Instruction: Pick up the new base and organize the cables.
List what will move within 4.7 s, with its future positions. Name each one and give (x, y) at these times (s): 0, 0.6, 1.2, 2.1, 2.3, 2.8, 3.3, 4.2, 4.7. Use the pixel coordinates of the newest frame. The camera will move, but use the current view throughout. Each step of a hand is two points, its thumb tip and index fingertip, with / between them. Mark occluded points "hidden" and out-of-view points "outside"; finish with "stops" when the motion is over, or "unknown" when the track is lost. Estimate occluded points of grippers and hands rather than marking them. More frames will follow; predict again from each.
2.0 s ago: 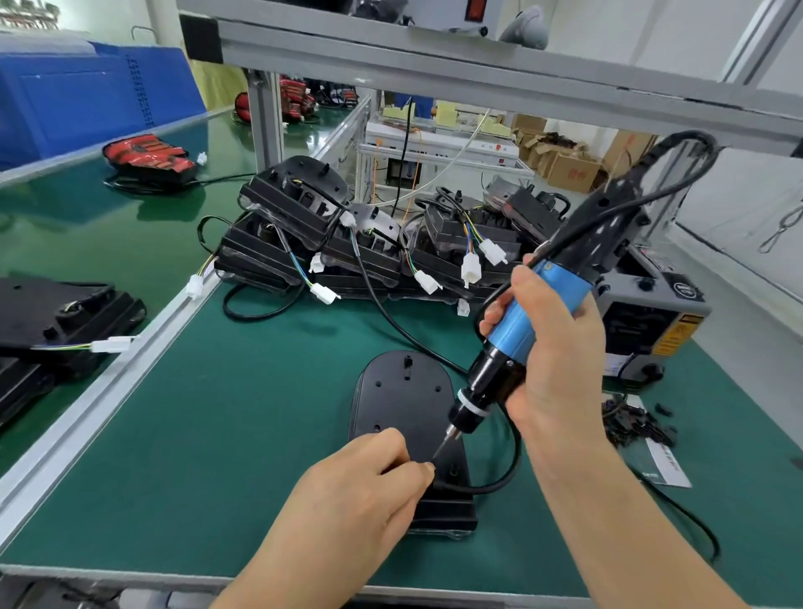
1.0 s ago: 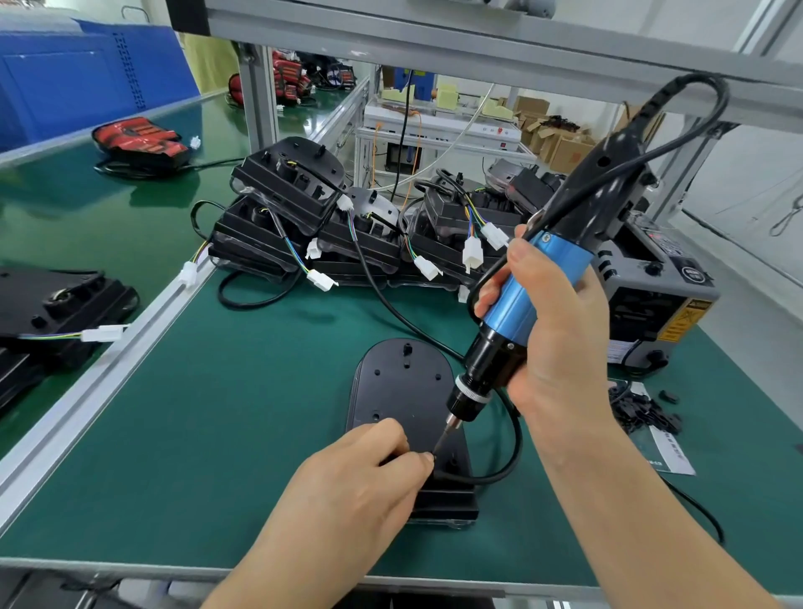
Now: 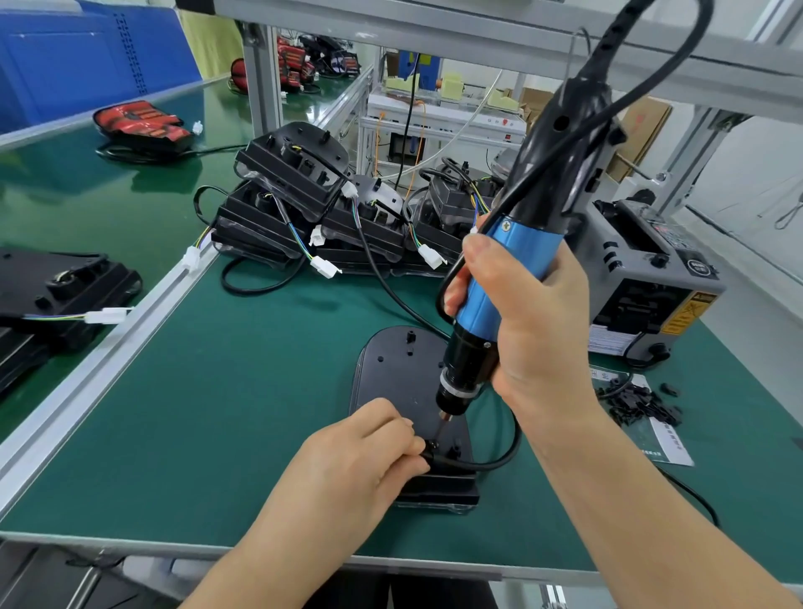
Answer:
blue and black electric screwdriver: (512, 266) (509, 273) (595, 250) (729, 418) (720, 415) (706, 420) (715, 426) (734, 426) (734, 426)
right hand: (462, 243)/(472, 244) (454, 252)/(455, 235) (525, 220)/(530, 223) (688, 376)/(731, 397) (672, 379)/(729, 390) (662, 380)/(709, 384) (660, 398)/(719, 368) (667, 337)/(652, 341) (650, 306)/(657, 317)

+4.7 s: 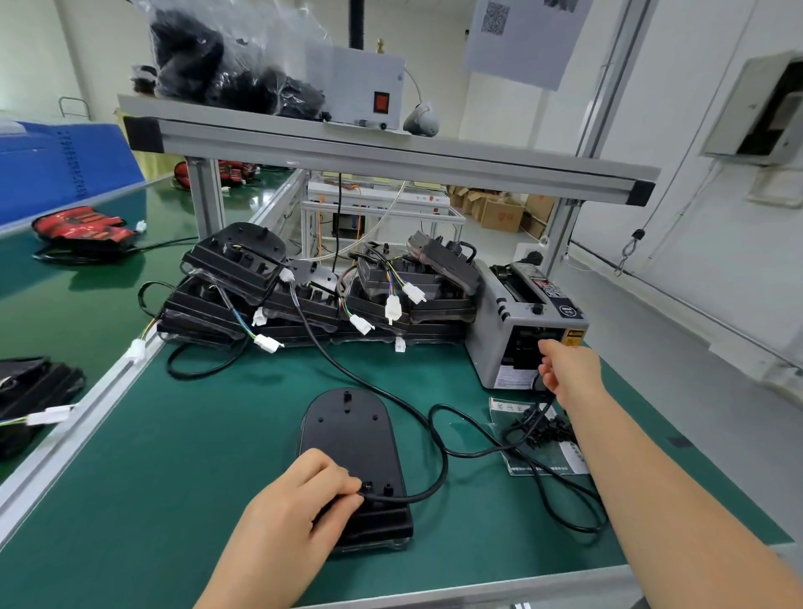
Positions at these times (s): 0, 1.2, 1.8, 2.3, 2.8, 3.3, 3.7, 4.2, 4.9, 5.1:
small piece of black tape: hidden (372, 425) (323, 457) (321, 457) (321, 458) hidden hidden hidden (323, 457) (323, 457)
left hand: (359, 506)/(361, 501) (289, 453)/(299, 449) (304, 464)/(310, 434) (302, 462)/(308, 433) (302, 461)/(308, 433) (312, 451)/(302, 436) (324, 442)/(303, 424) (318, 432)/(307, 415) (310, 437)/(307, 413) (312, 437)/(310, 412)
right hand: (539, 345)/(544, 353) (372, 424)/(375, 427) (315, 453)/(321, 456) (316, 451)/(322, 456) (320, 450)/(326, 456) (320, 450)/(327, 451) (333, 437)/(326, 434) (339, 434)/(324, 438) (430, 403)/(446, 410) (411, 405)/(428, 406)

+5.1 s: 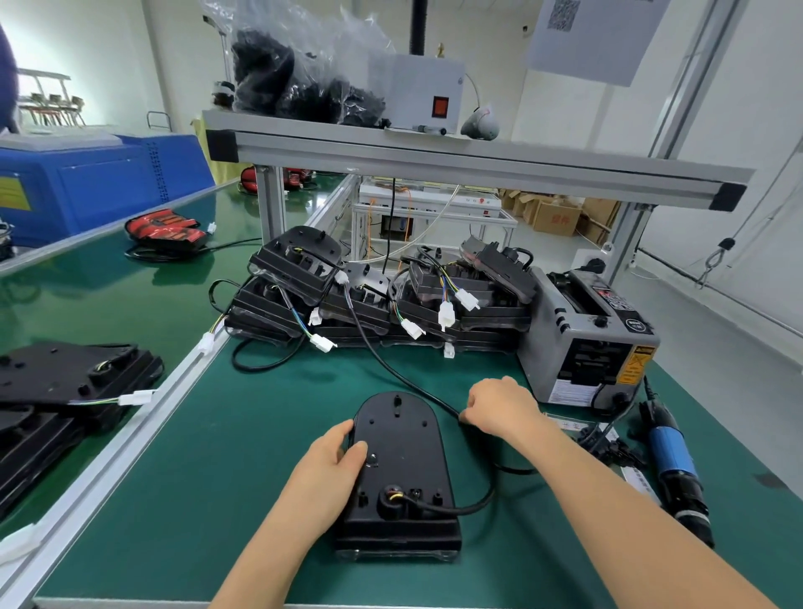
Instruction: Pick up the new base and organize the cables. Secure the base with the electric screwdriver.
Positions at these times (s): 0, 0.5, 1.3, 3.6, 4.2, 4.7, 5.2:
black plastic base with cable: (398, 471) (397, 471) (398, 473) (127, 303) (136, 313) (144, 321) (144, 321)
left hand: (363, 438)/(361, 413) (339, 376)/(341, 325) (311, 414)/(317, 385) (154, 301)/(141, 317) unknown
right hand: (459, 413)/(477, 416) (451, 403)/(450, 408) (450, 489)/(470, 431) (179, 359)/(163, 328) unknown

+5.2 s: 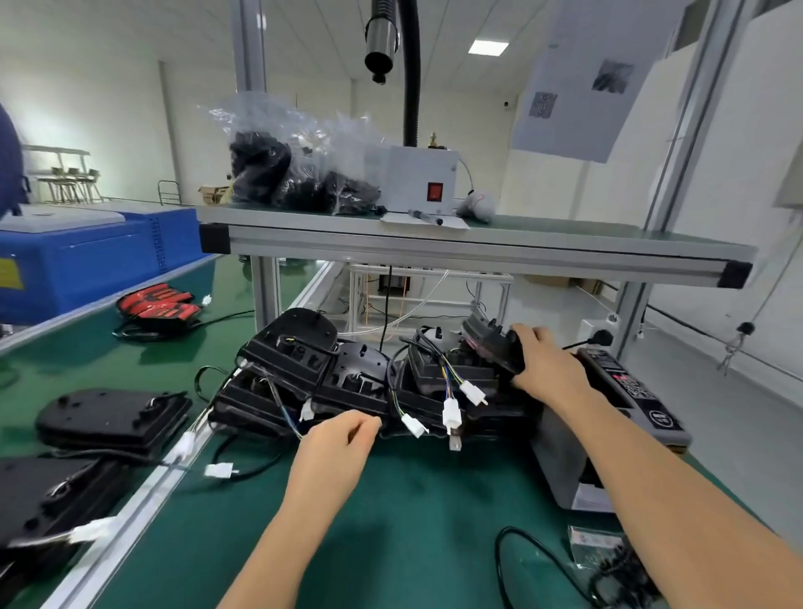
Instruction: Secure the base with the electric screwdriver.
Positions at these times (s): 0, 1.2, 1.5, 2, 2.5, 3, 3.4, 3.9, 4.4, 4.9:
black plastic base with cable: (498, 347) (377, 598) (377, 607) outside (387, 607) outside outside stops
left hand: (374, 417)/(376, 437) (345, 601)/(349, 550) (343, 608)/(358, 564) outside outside outside outside outside outside outside
right hand: (514, 381)/(514, 325) outside outside outside outside outside (715, 589)/(689, 586) (655, 572)/(656, 570) (568, 596)/(547, 576) outside

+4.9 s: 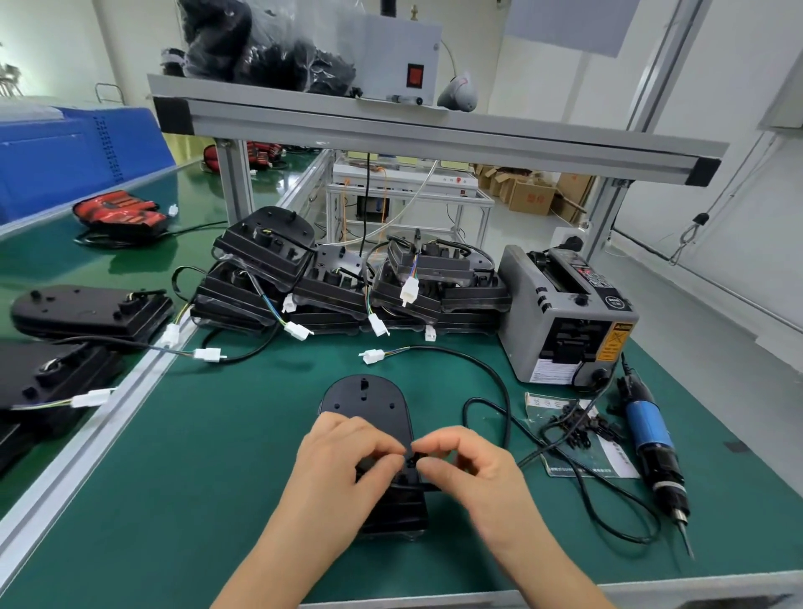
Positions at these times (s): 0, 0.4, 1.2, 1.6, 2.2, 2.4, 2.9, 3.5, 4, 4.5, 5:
small black cable clamp: (413, 458) (409, 466) (406, 479) (405, 486) (388, 482) (383, 482) (389, 477) hidden hidden hidden hidden
left hand: (404, 458)/(411, 465) (405, 461)/(425, 458) (396, 467)/(391, 480) (394, 493)/(393, 492) (368, 491)/(378, 485) (369, 490)/(377, 485) (381, 470)/(387, 473) (383, 470)/(373, 491) (384, 463)/(373, 486) stops
right hand: (411, 468)/(409, 446) (408, 475)/(405, 457) (411, 489)/(416, 488) (414, 505)/(423, 507) (389, 490)/(402, 496) (377, 492)/(389, 497) (384, 494)/(401, 489) (464, 438)/(463, 443) (568, 437)/(576, 444) (582, 424)/(585, 437) (606, 431)/(606, 442)

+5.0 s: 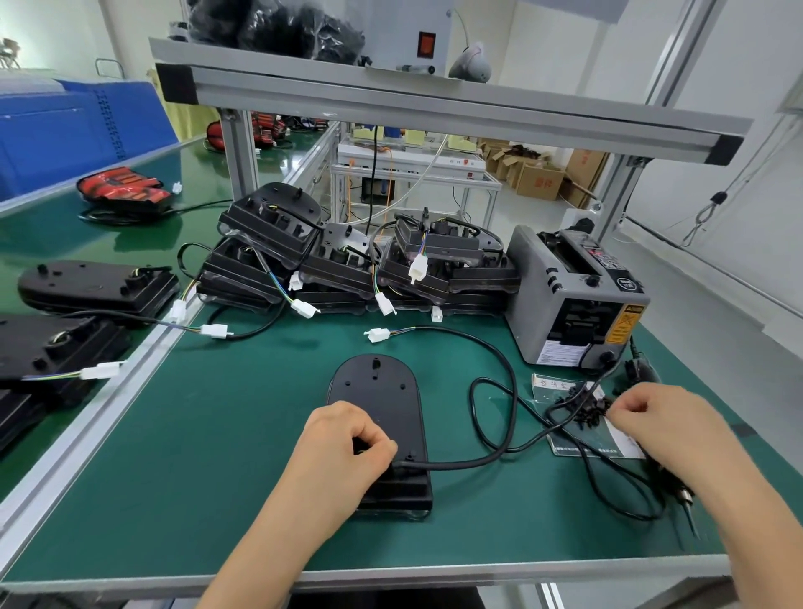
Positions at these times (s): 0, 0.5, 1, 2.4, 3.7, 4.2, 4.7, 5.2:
left hand: (388, 436)/(379, 460) (385, 437)/(388, 462) (387, 445)/(384, 466) (386, 472)/(381, 475) (385, 469)/(382, 474) (386, 468)/(383, 472) (386, 470)/(379, 476) (385, 473)/(380, 479)
right hand: (615, 411)/(613, 423) (397, 457)/(404, 464) (389, 448)/(400, 459) (395, 451)/(398, 455) (397, 452)/(396, 454) (396, 453)/(397, 456) stops

